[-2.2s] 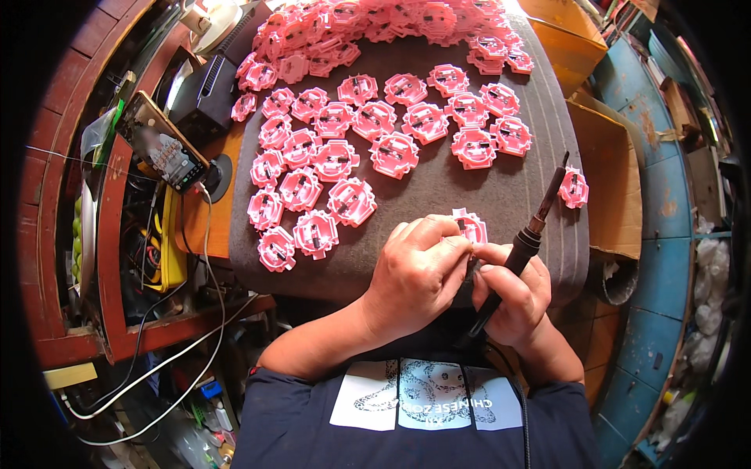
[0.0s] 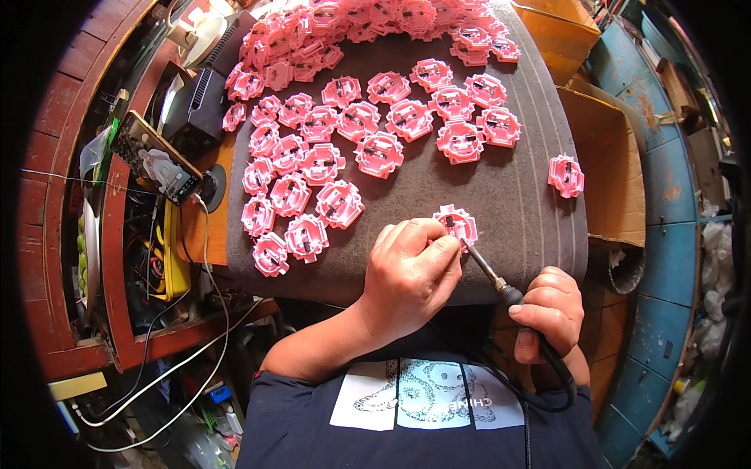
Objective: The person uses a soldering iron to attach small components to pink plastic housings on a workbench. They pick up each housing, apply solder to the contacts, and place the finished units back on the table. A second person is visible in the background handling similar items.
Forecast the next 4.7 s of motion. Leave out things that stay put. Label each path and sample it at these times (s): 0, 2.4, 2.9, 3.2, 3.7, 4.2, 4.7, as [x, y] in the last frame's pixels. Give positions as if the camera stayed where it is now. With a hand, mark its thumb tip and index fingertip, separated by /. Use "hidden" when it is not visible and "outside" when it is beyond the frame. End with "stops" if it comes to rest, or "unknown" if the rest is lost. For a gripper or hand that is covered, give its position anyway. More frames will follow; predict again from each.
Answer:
black soldering iron: [512, 298] hidden hidden hidden [610, 235] [538, 184] [516, 203]
pink plastic housing: [455, 227] [468, 221] [469, 222] [467, 223] [524, 200] [518, 190] [530, 190]
pink plastic housing: [460, 142] [460, 142] [460, 142] [460, 142] [460, 142] [458, 159] [462, 206]
left hand: [451, 256]/[457, 245] [470, 252]/[468, 239] [471, 253]/[468, 240] [469, 253]/[467, 241] [507, 217]/[511, 199] [464, 195]/[465, 170] [445, 237]/[460, 207]

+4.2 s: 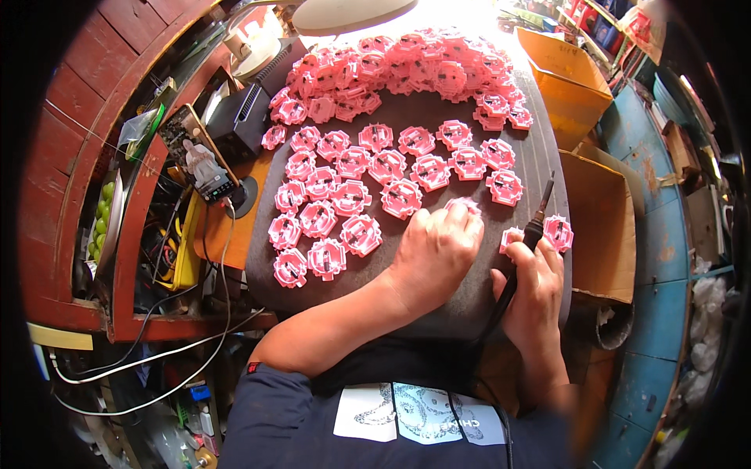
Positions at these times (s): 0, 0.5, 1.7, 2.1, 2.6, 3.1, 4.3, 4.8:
black soldering iron: [530, 238] [509, 252] [520, 262] [516, 252] [517, 251] [511, 273] [506, 323] [505, 325]
pink plastic housing: [465, 211] [463, 250] [471, 261] stops
left hand: [466, 242]/[469, 221] [445, 277]/[461, 252] [458, 285]/[473, 266] [466, 292]/[476, 274] [464, 287]/[475, 271] [464, 287]/[477, 272] [457, 284]/[468, 272] [456, 285]/[466, 273]
right hand: [496, 275]/[508, 247] [465, 294]/[483, 269] [486, 286]/[490, 274] [481, 288]/[490, 268] [483, 285]/[491, 265] [469, 300]/[476, 284] [502, 344]/[506, 329] [502, 344]/[505, 330]

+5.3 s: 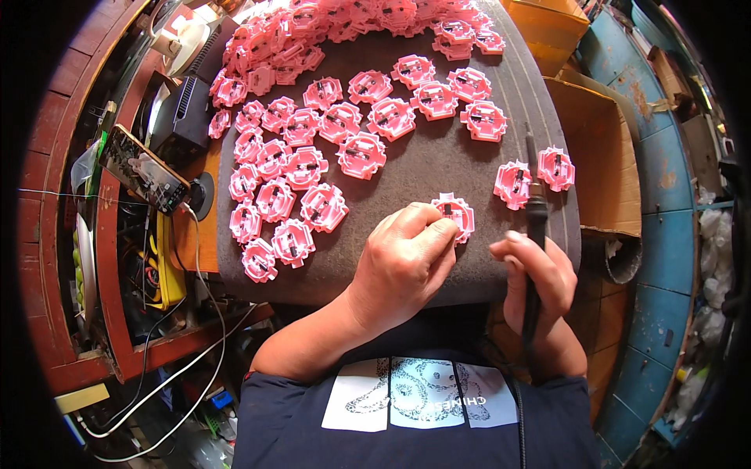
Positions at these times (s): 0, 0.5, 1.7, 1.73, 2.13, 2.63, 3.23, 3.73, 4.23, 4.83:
black soldering iron: [536, 219] [489, 190] [477, 189] [476, 188] [529, 166] [555, 173] [531, 198] [521, 195] [531, 230] [540, 233]
pink plastic housing: [453, 218] [453, 218] [452, 214] [451, 214] [494, 190] hidden hidden hidden hidden hidden
pink plastic housing: [483, 121] [483, 121] [483, 121] [483, 121] [483, 121] [482, 180] [475, 218] [469, 213] stops
left hand: [448, 242]/[457, 229] [453, 250]/[456, 230] [446, 241]/[457, 222] [446, 240]/[457, 222] [469, 169]/[473, 150] [481, 199]/[482, 191] [471, 240]/[483, 220] [467, 249]/[480, 225] [464, 241]/[469, 227] [461, 241]/[469, 227]
right hand: [499, 258]/[505, 232] [460, 250]/[462, 206] [466, 240]/[452, 207] [466, 240]/[451, 207] [500, 209]/[505, 173] [512, 221]/[531, 185] [492, 233]/[501, 222] [482, 235]/[494, 217] [475, 262]/[490, 251] [506, 304]/[531, 248]

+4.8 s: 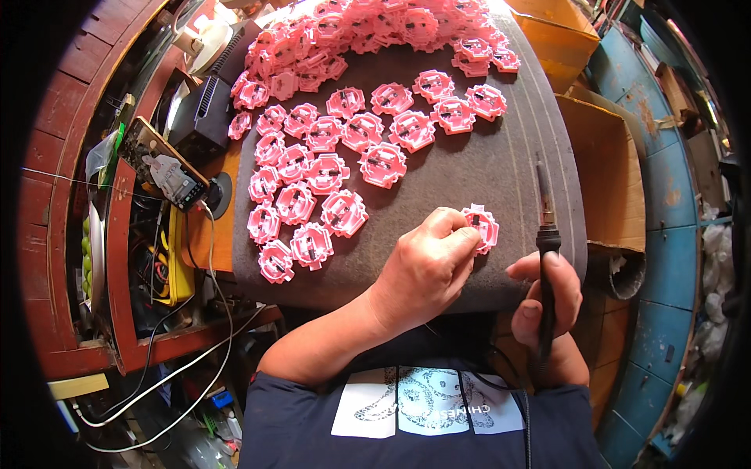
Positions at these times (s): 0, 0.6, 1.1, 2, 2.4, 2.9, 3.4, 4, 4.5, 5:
black soldering iron: [548, 244] [524, 297] [523, 300] [539, 223] [513, 197] [511, 196] [511, 197] [515, 197] [613, 188] [541, 210]
pink plastic housing: [479, 229] [479, 229] [479, 229] [478, 230] [478, 228] [478, 229] [478, 229] [478, 229] [582, 178] hidden
pink plastic housing: [486, 102] [486, 102] [486, 102] [486, 102] [486, 102] [486, 102] [486, 102] [486, 102] [493, 150] [498, 213]
right hand: [515, 310]/[540, 258] [522, 323]/[525, 305] [522, 326]/[524, 309] [506, 263]/[519, 240] [476, 261]/[487, 219] [474, 261]/[488, 220] [476, 254]/[486, 213] [477, 253]/[489, 212] [561, 214]/[591, 184] [502, 250]/[511, 232]

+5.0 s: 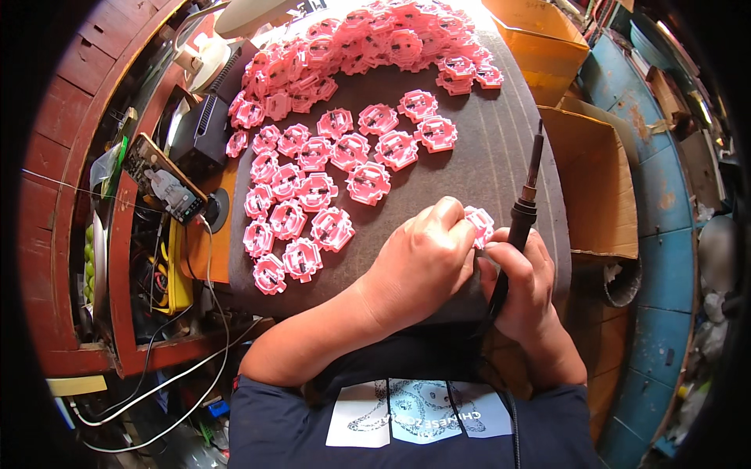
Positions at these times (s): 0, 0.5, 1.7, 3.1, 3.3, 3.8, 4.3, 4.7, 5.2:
black soldering iron: [521, 222] [506, 220] [518, 242] [509, 308] [508, 308] [508, 309] [528, 248] [518, 209] [507, 205]
pink plastic housing: [478, 226] [463, 234] stops
left hand: [468, 249]/[467, 237] [461, 263]/[470, 239] [470, 263]/[477, 247] [461, 258]/[464, 250] [460, 258]/[463, 250] [461, 257]/[464, 249] [461, 257]/[465, 249] [466, 259]/[466, 248] [471, 259]/[466, 248]
right hand: [485, 262]/[490, 244] [478, 266]/[476, 247] [475, 276]/[485, 264] [506, 334]/[506, 319] [506, 335]/[505, 320] [505, 336]/[506, 322] [510, 278]/[518, 255] [473, 268]/[492, 227] [466, 264]/[484, 224]

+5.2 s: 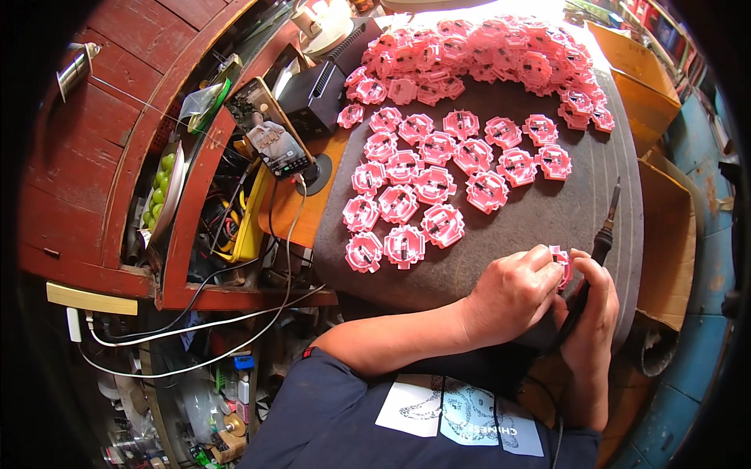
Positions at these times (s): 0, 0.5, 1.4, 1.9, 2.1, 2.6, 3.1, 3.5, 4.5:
black soldering iron: [601, 247] [600, 247] [596, 245] [622, 238] [647, 250] [584, 260] [580, 259] [584, 255] [585, 303]
pink plastic housing: [559, 266] [559, 266] [558, 266] [583, 252] [601, 247] stops
pink plastic housing: [487, 191] [487, 191] [487, 191] [490, 188] [502, 201] [534, 268] stops
left hand: [554, 288]/[555, 276] [552, 290]/[555, 276] [547, 289]/[552, 276] [486, 215]/[484, 202] [496, 225]/[495, 216] [516, 294]/[532, 277] [524, 297]/[540, 275] [525, 293]/[538, 279] [526, 284]/[532, 278]
right hand: [551, 292]/[577, 259] [549, 293]/[575, 259] [549, 291]/[571, 258] [580, 272]/[602, 240] [589, 278]/[619, 255] [545, 291]/[553, 273] [543, 290]/[551, 278] [544, 291]/[554, 275] [551, 362]/[582, 318]

